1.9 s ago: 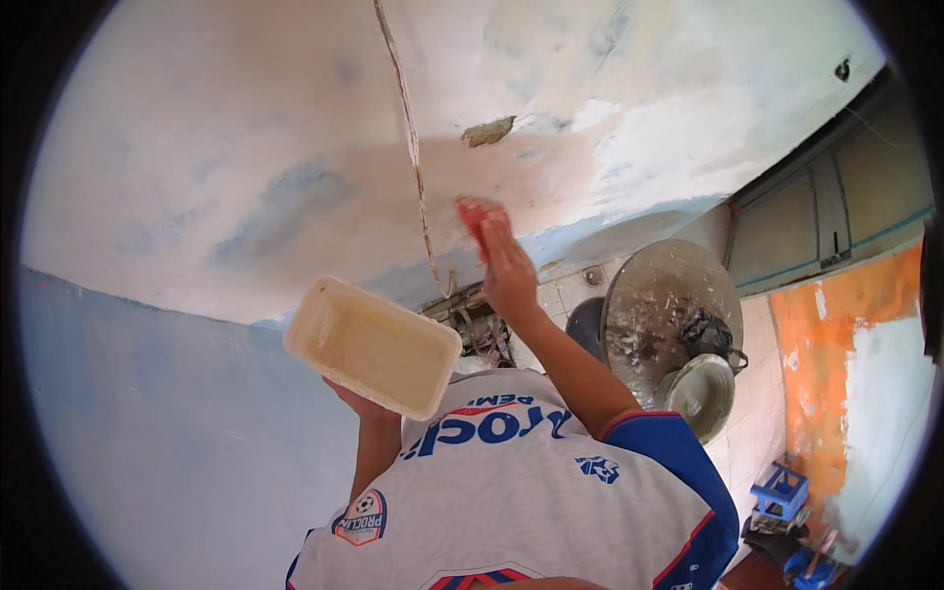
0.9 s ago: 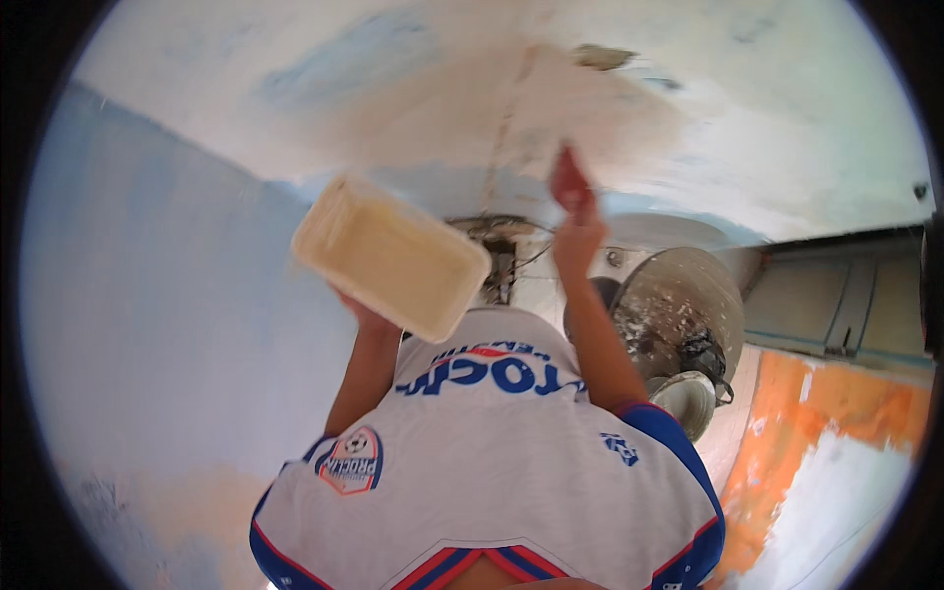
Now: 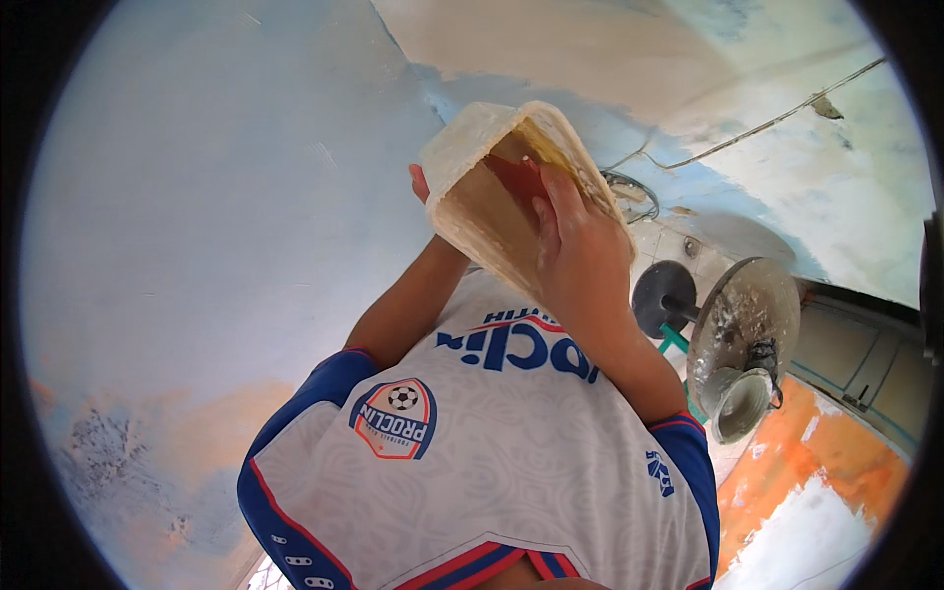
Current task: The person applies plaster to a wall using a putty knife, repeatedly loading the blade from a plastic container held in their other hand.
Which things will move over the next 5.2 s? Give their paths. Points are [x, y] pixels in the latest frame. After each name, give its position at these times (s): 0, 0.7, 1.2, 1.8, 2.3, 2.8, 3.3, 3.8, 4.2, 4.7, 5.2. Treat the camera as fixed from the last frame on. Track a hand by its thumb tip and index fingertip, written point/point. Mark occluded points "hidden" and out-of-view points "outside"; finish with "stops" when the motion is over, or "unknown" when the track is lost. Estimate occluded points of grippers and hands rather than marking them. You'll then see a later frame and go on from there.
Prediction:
rectangular plastic plaster container: [516, 189] [486, 189] [475, 191] [473, 207] [491, 201] [577, 171] [538, 142] [506, 97] [485, 67] [471, 79] [479, 79]
red plastic putty knife: [521, 180] [469, 180] [438, 207] [471, 240] [561, 209] [742, 203] [796, 181] [752, 121] [805, 134] [850, 170] [848, 178]
left hand: [411, 163]/[467, 127] [380, 165]/[443, 130] [376, 164]/[445, 136] [380, 166]/[452, 139] [399, 162]/[467, 137] [483, 132]/[545, 119] [464, 139]/[509, 103] [433, 77]/[487, 50] [414, 39]/[469, 22] [398, 52]/[453, 38] [409, 49]/[464, 41]
right hand: [541, 209]/[542, 173] [488, 206]/[478, 172] [461, 228]/[451, 199] [500, 247]/[492, 208] [600, 201]/[604, 165] [765, 220]/[764, 185] [805, 194]/[806, 184] [743, 131]/[771, 124] [778, 135]/[810, 138] [813, 167]/[836, 171] [813, 174]/[837, 172]

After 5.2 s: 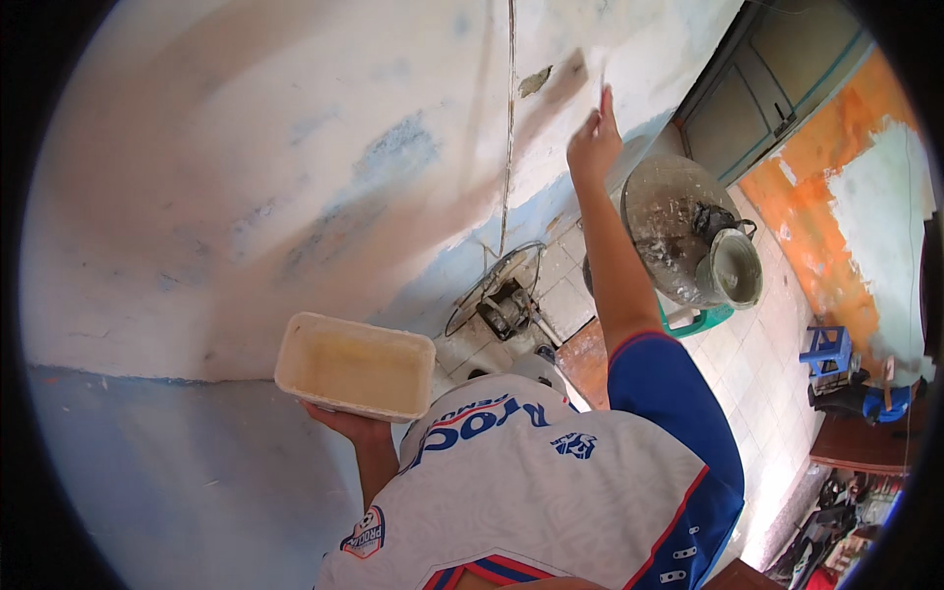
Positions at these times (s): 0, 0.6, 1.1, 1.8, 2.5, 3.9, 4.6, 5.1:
rectangular plastic plaster container: [356, 367] [354, 367] [347, 368] [348, 357] [379, 347] [500, 285] [454, 315] [415, 318]
red plastic putty knife: [602, 84] [568, 90] [560, 88] [561, 132] [553, 104] [531, 135] [586, 106] [591, 105]
left hand: [302, 399]/[319, 354] [300, 404]/[316, 357] [298, 401]/[312, 355] [297, 384]/[311, 339] [327, 368]/[340, 320] [455, 310]/[460, 264] [399, 336]/[409, 296] [348, 338]/[373, 296]
right hand: [582, 121]/[592, 93] [559, 119]/[569, 90] [562, 118]/[567, 90] [561, 155]/[564, 136] [548, 134]/[555, 112] [554, 153]/[549, 130] [580, 139]/[580, 121] [588, 135]/[595, 120]

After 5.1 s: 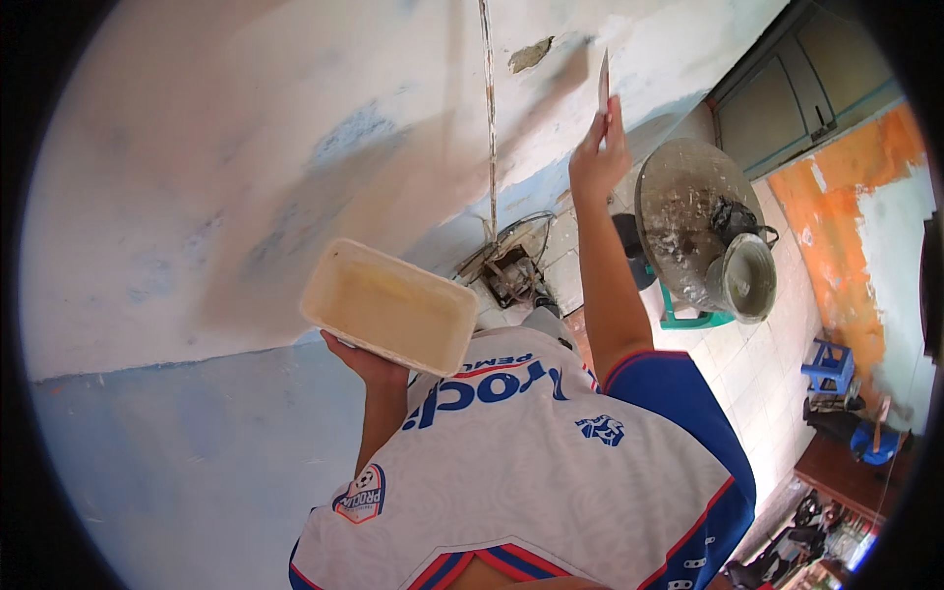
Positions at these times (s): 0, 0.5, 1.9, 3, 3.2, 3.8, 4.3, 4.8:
rectangular plastic plaster container: [389, 308] [361, 336] [449, 283] [524, 296] [521, 301] [516, 298] [511, 305] [481, 331]
red plastic putty knife: [605, 84] [594, 91] [462, 278] [544, 296] [548, 309] [555, 302] [565, 322] [515, 337]
left hand: [322, 327]/[347, 284] [306, 357]/[330, 316] [355, 330]/[384, 262] [437, 354]/[454, 279] [433, 358]/[446, 283] [434, 355]/[447, 285] [429, 353]/[441, 289] [396, 372]/[417, 309]
right hand: [598, 119]/[608, 102] [576, 128]/[582, 112] [503, 287]/[467, 258] [568, 281]/[543, 264] [569, 289]/[545, 274] [578, 290]/[551, 281] [579, 300]/[552, 290] [530, 307]/[494, 285]

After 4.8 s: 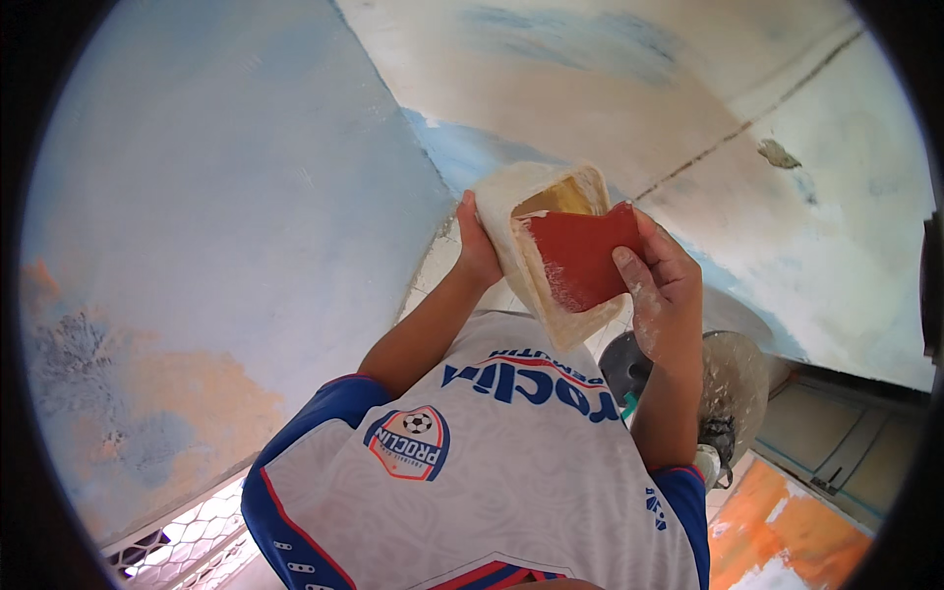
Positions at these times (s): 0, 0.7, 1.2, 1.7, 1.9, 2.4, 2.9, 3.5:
rectangular plastic plaster container: [538, 245] [416, 246] [423, 225] [463, 206] [495, 201] [513, 222] [513, 222] [529, 224]
red plastic putty knife: [580, 257] [461, 245] [526, 229] [694, 258] [738, 290] [814, 232] [811, 221] [742, 202]
left hand: [459, 188]/[525, 178] [354, 203]/[404, 195] [364, 190]/[413, 175] [411, 180]/[460, 164] [448, 172]/[500, 156] [469, 195]/[514, 180] [467, 200]/[512, 186] [480, 201]/[523, 187]
right hand: [616, 253]/[615, 212] [488, 227]/[491, 198] [547, 243]/[563, 199] [702, 277]/[725, 258] [746, 304]/[759, 296] [791, 232]/[812, 231] [786, 237]/[808, 231] [730, 219]/[752, 197]

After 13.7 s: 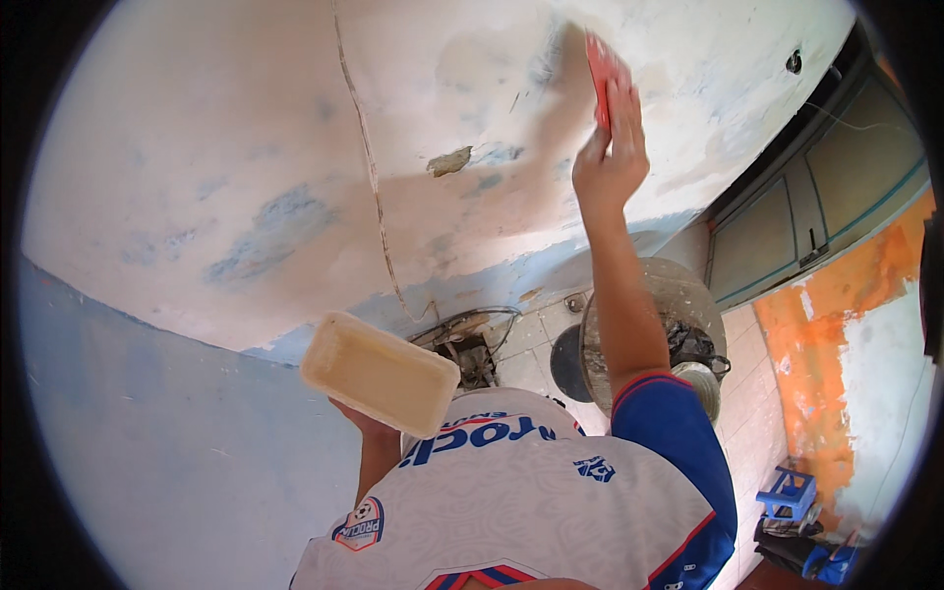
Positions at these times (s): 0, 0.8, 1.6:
rectangular plastic plaster container: [379, 375] [385, 376] [334, 369]
red plastic putty knife: [606, 77] [522, 157] [529, 208]
left hand: [327, 377]/[352, 339] [330, 378]/[353, 348] [285, 365]/[309, 341]
right hand: [600, 126]/[608, 92] [519, 191]/[514, 162] [533, 226]/[536, 200]

